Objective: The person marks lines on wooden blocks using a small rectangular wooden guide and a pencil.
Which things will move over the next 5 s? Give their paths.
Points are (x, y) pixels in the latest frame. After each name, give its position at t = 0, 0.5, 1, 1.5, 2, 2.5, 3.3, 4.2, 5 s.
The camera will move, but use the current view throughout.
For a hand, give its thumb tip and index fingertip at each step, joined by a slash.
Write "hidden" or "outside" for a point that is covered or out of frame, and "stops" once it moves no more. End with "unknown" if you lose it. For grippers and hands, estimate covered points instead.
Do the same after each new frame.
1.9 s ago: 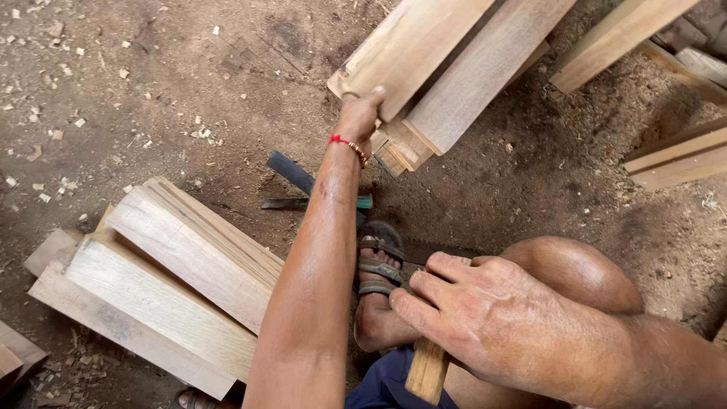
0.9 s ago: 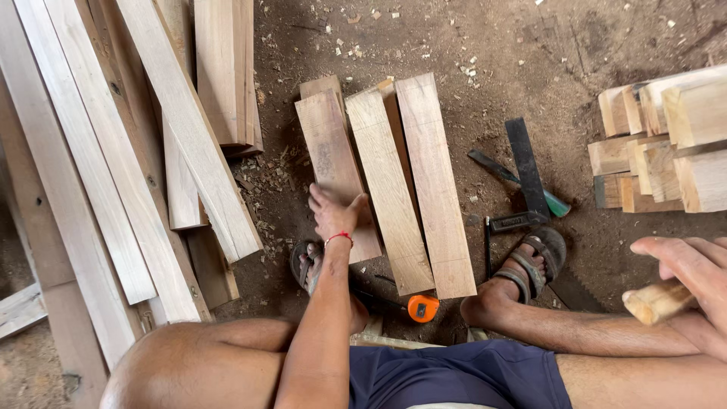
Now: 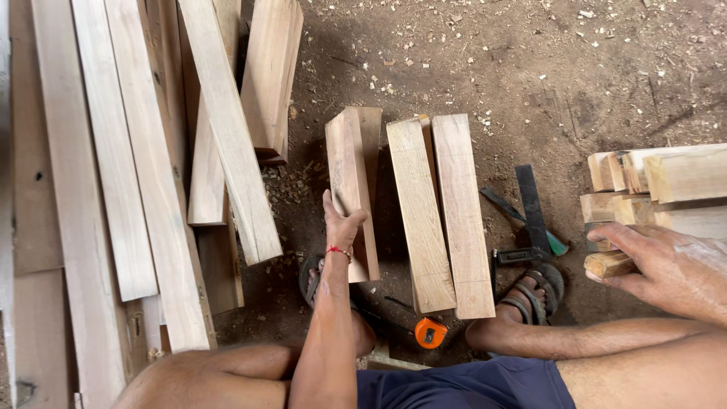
small wooden marking guide: (610, 265) (606, 278) (613, 280) (548, 277) (500, 317) (517, 297) (535, 206) (457, 119) (465, 106)
short pale plank with dark smudge: (352, 195) (362, 177) (412, 198) (499, 218) (494, 241) (466, 243) (447, 210) (448, 235) (446, 227)
left hand: (366, 217)/(324, 190) (357, 212)/(362, 176) (391, 228)/(423, 191) (458, 236)/(492, 219) (504, 218)/(454, 173) (477, 226)/(465, 186) (460, 204)/(435, 154) (466, 219)/(433, 165) (463, 216)/(430, 166)
right hand: (605, 280)/(598, 236) (608, 300)/(595, 249) (611, 302)/(603, 252) (507, 292)/(500, 260) (475, 307)/(509, 301) (484, 291)/(499, 281) (541, 229)/(544, 207) (458, 129)/(463, 117) (472, 112)/(473, 113)

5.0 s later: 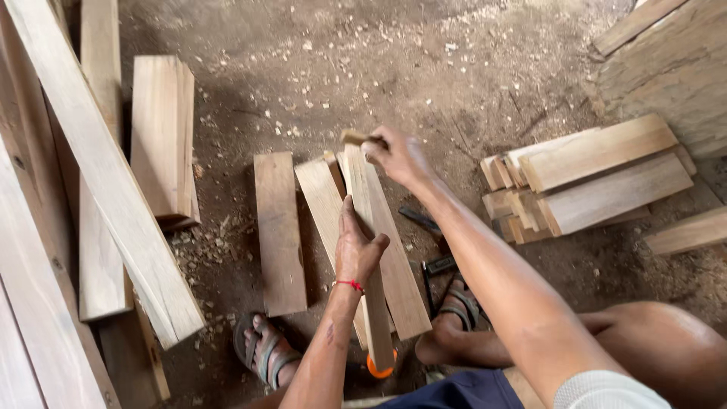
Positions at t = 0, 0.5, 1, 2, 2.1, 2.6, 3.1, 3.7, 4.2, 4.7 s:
small wooden marking guide: (361, 140) (412, 215) (369, 264) (384, 231) (410, 223) (417, 247) (432, 255) (412, 181) (376, 187) (379, 185)
short pale plank with dark smudge: (368, 256) (362, 185) (362, 179) (365, 176) (360, 167) (353, 200) (336, 204) (366, 270) stops
left hand: (383, 241)/(343, 199) (357, 214)/(348, 196) (382, 272)/(351, 236) (388, 272)/(355, 237) (386, 270)/(354, 244) (391, 265)/(413, 285) (369, 224)/(362, 194) (383, 256)/(356, 222) (377, 248)/(358, 208) (378, 244)/(362, 209)
right hand: (369, 145)/(370, 145) (415, 221)/(418, 215) (373, 274)/(381, 258) (375, 241)/(395, 223) (386, 238)/(406, 232) (395, 269)/(398, 262) (439, 251)/(429, 241) (420, 194)/(419, 186) (379, 192)/(391, 186) (379, 188)/(384, 175)

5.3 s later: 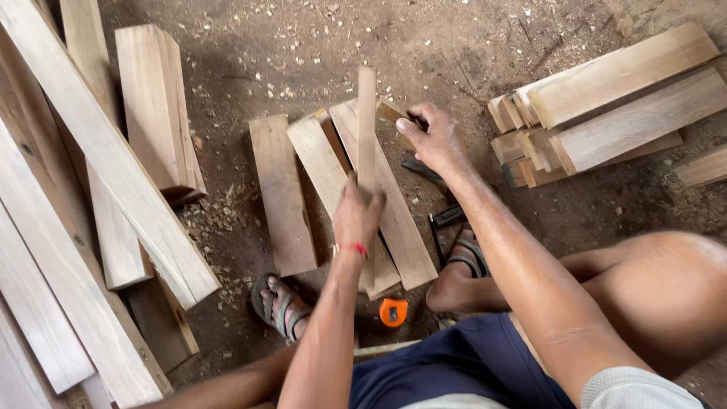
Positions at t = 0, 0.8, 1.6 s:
small wooden marking guide: (394, 115) (350, 238) (348, 195)
short pale plank with dark smudge: (367, 178) (346, 152) (353, 148)
left hand: (382, 197)/(348, 176) (371, 238)/(356, 216) (377, 244)/(347, 212)
right hand: (399, 122)/(406, 114) (356, 248)/(367, 232) (353, 209)/(363, 196)

